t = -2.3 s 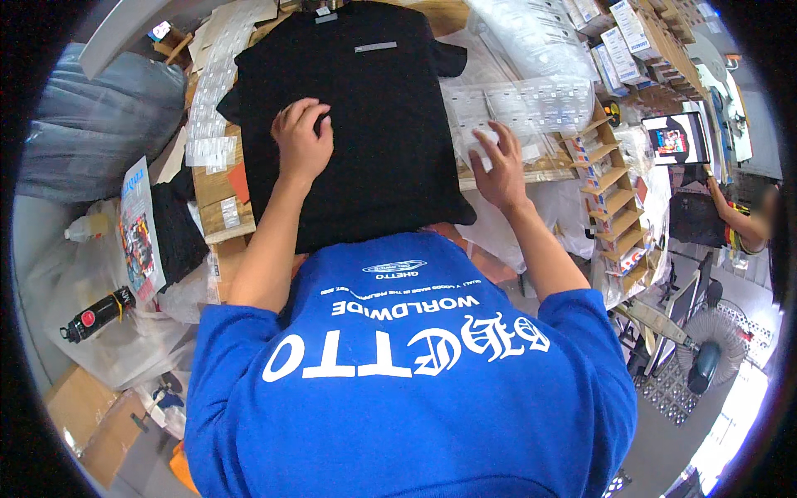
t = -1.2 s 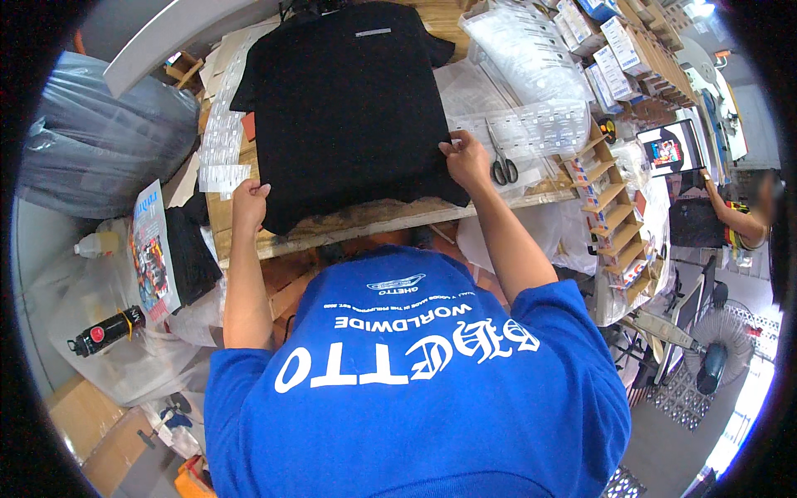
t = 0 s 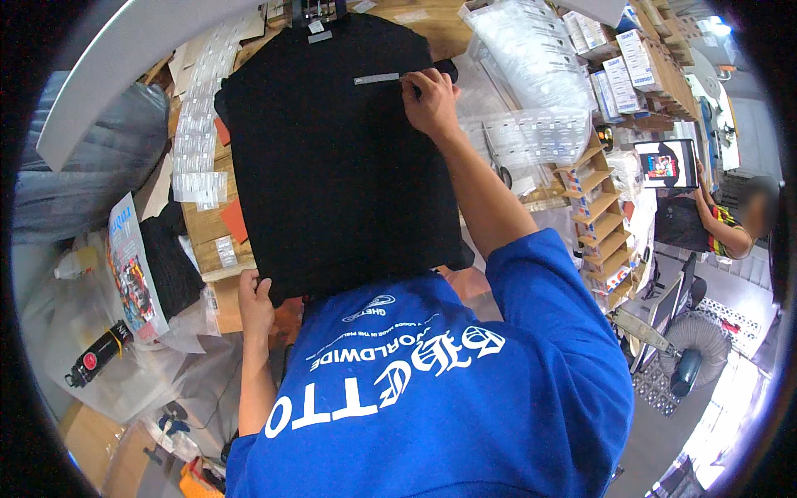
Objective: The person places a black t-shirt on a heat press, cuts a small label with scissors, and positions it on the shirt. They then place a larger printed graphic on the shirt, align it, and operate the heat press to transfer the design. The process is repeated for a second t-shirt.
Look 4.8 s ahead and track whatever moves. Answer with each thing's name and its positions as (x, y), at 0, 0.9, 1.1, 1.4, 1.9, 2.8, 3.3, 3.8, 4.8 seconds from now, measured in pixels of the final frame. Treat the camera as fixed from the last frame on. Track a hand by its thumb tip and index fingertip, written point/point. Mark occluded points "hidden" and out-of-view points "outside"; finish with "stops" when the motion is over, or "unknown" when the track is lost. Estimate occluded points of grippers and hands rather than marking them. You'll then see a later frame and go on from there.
black t-shirt with neck tag: (342, 162) (342, 163) (341, 159) (340, 138) (337, 109) (337, 102) (424, 192) stops
red and white heat press lid with handle: (131, 50) (131, 50) (131, 50) (131, 50) (131, 50) outside (233, 64) (317, 89) (367, 105)
left hand: (266, 281)/(262, 276) (267, 283)/(264, 278) (264, 278)/(262, 274) (258, 252)/(256, 248) (245, 200)/(242, 196) (265, 210)/(249, 196) (270, 212)/(261, 201) (284, 226)/(280, 224) (471, 429)/(481, 432)
right hand: (406, 87)/(403, 80) (404, 88)/(402, 80) (415, 84)/(414, 76) (451, 141)/(452, 134) (480, 165)/(480, 159) unknown

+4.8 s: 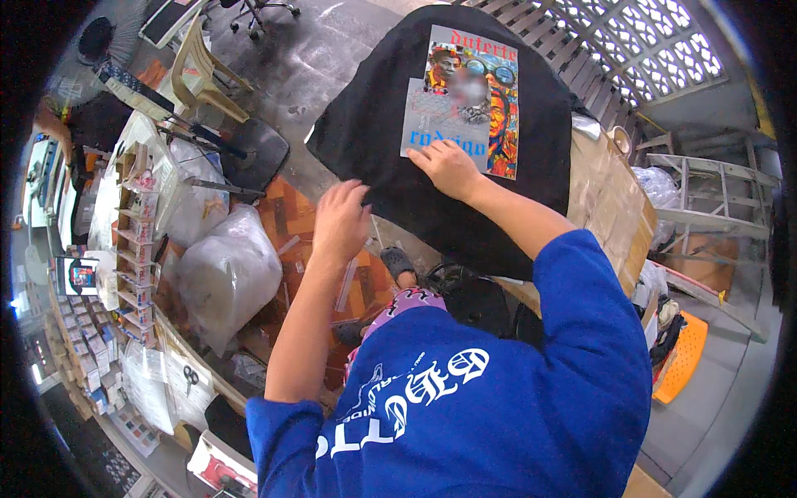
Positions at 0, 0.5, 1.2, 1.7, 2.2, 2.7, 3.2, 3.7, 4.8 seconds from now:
red and white heat press lid with handle: (224, 471) (224, 471) (224, 471) (224, 471) (222, 478) (227, 475) (230, 477) (229, 476) outside
translucent transfer backing film: (463, 106) (473, 100) (519, 31) (126, 388) (181, 396) (183, 401) (185, 405) (182, 414) (182, 414)
left hand: (367, 209)/(363, 187) (402, 202)/(392, 171) (308, 358)/(301, 354) (244, 494)/(238, 497) (233, 476)/(224, 492) (246, 478)/(247, 488) (246, 477)/(253, 484) (250, 479)/(256, 486) (246, 474)/(251, 472)
right hand: (426, 161)/(413, 151) (503, 104)/(505, 94) (519, 70)/(479, 51) (165, 397)/(148, 368) (183, 359)/(176, 355) (204, 369)/(200, 367) (193, 364)/(190, 351) (206, 373)/(192, 370) (240, 482)/outside

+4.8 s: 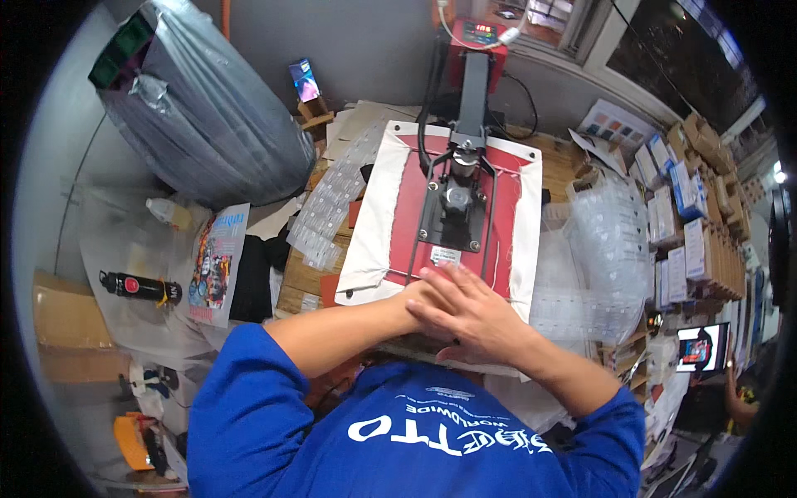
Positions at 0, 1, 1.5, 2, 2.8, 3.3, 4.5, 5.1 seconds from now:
black t-shirt with neck tag: (473, 338) (473, 338) (473, 338) (417, 318) (421, 343) (435, 399) (423, 427) (373, 425)
red and white heat press lid with handle: (448, 224) (416, 212) (403, 211) (458, 170) stops
left hand: (448, 328)/(441, 320) (474, 340)/(482, 329) (469, 329)/(477, 325) (330, 227)/(333, 230) (370, 179)/(364, 174) (440, 377)/(454, 363) (354, 418)/(350, 411) (225, 350)/(229, 345)
right hand: (452, 335)/(435, 300) (446, 332)/(419, 294) (450, 326)/(414, 288) (452, 330)/(448, 327) (431, 410)/(431, 415) (474, 440)/(498, 429) (490, 469)/(496, 460) (568, 470)/(567, 460)

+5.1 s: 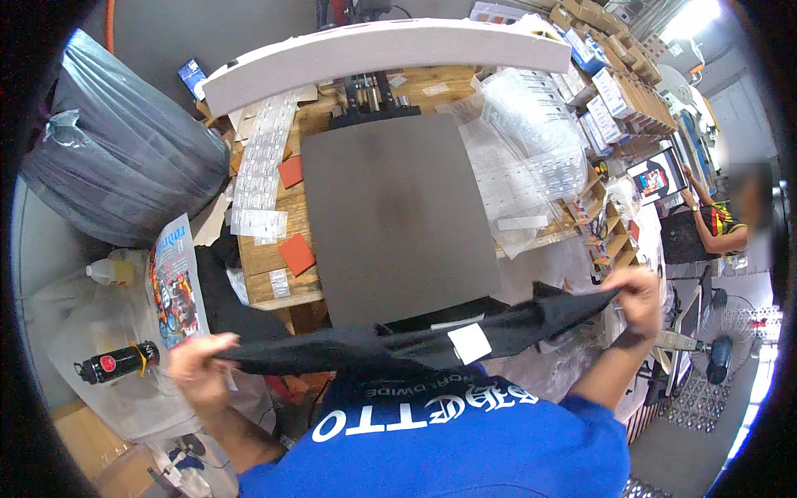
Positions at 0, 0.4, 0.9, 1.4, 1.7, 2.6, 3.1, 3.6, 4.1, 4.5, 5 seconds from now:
black t-shirt with neck tag: (411, 346) (361, 202) (383, 240) (393, 256) (420, 202) (396, 217) (393, 221) (400, 228) stops
left hand: (221, 347)/(223, 339) (163, 142)/(164, 149) (224, 165)/(226, 168) (101, 254)/(107, 251) (74, 139)/(78, 137) (281, 180)/(273, 173) (305, 318)/(304, 314) (301, 322)/(305, 315) (302, 322)/(306, 315) (301, 322)/(301, 318) (311, 323)/(316, 316)
right hand: (612, 291)/(605, 281) (595, 89)/(586, 93) (439, 186)/(434, 161) (646, 151)/(637, 146) (683, 64)/(672, 60) (465, 143)/(479, 133) (511, 258)/(515, 262) (512, 260)/(508, 268) (515, 273)/(510, 278) (517, 276)/(513, 276) (520, 275)/(517, 275)

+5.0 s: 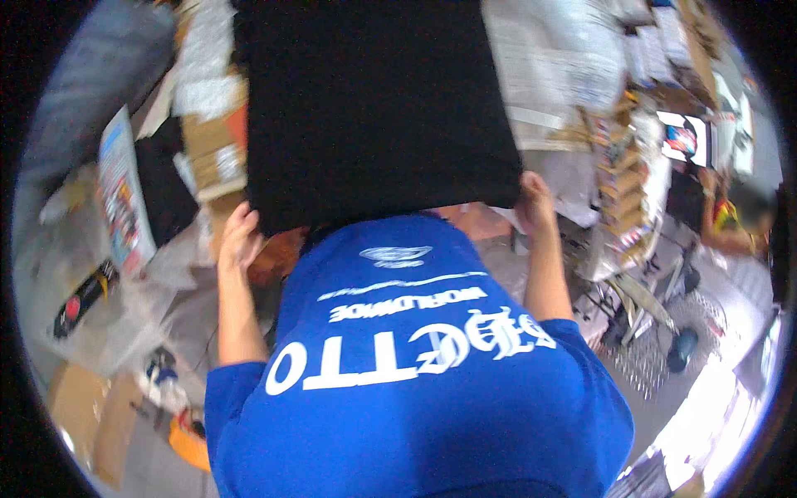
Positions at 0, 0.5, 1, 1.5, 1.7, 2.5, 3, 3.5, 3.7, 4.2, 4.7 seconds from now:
black t-shirt with neck tag: (374, 100) (373, 81) (375, 105) (376, 85) (371, 80) (374, 94) (371, 80) (373, 86) (373, 98) (381, 95) (376, 67)
left hand: (262, 210)/(268, 199) (228, 37)/(232, 33) (244, 20)/(241, 21) (234, 13)/(233, 27) (234, 7)/(231, 12) (231, 21)/(237, 24) (258, 207)/(266, 201) (262, 208)/(259, 214) (259, 209)/(265, 206) (259, 211)/(266, 204) outside
right hand: (518, 176)/(514, 174) (503, 22)/(492, 29) (471, 9)/(472, 6) outside/(493, 6) outside outside/(468, 10) (504, 154)/(496, 153) (514, 169)/(511, 172) (515, 168)/(509, 168) (511, 169)/(502, 167) outside

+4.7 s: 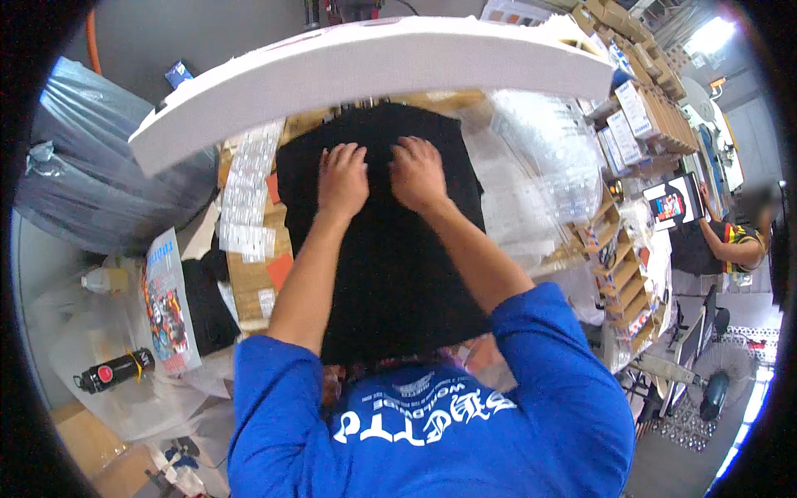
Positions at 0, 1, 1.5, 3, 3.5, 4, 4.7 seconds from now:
black t-shirt with neck tag: (389, 237) (387, 238) (395, 256) stops
black-handled scissors: (608, 253) (608, 253) (608, 253) (571, 257) (524, 330) (454, 348) (451, 347)
printed graphic transfer sheet: (167, 303) (167, 303) (167, 303) (310, 223) (366, 222) (395, 224) (395, 228)
left hand: (355, 169)/(355, 155) (275, 174)/(276, 177) (245, 183)/(243, 177) (295, 303)/(301, 280) (327, 269)/(324, 245) (420, 284)/(426, 254) (434, 303)/(439, 272)
right hand: (401, 167)/(402, 148) (478, 144)/(476, 148) (490, 157)/(492, 156) (561, 259)/(568, 237) (522, 328)/(525, 307) (450, 353)/(448, 337) (444, 349)/(443, 335)

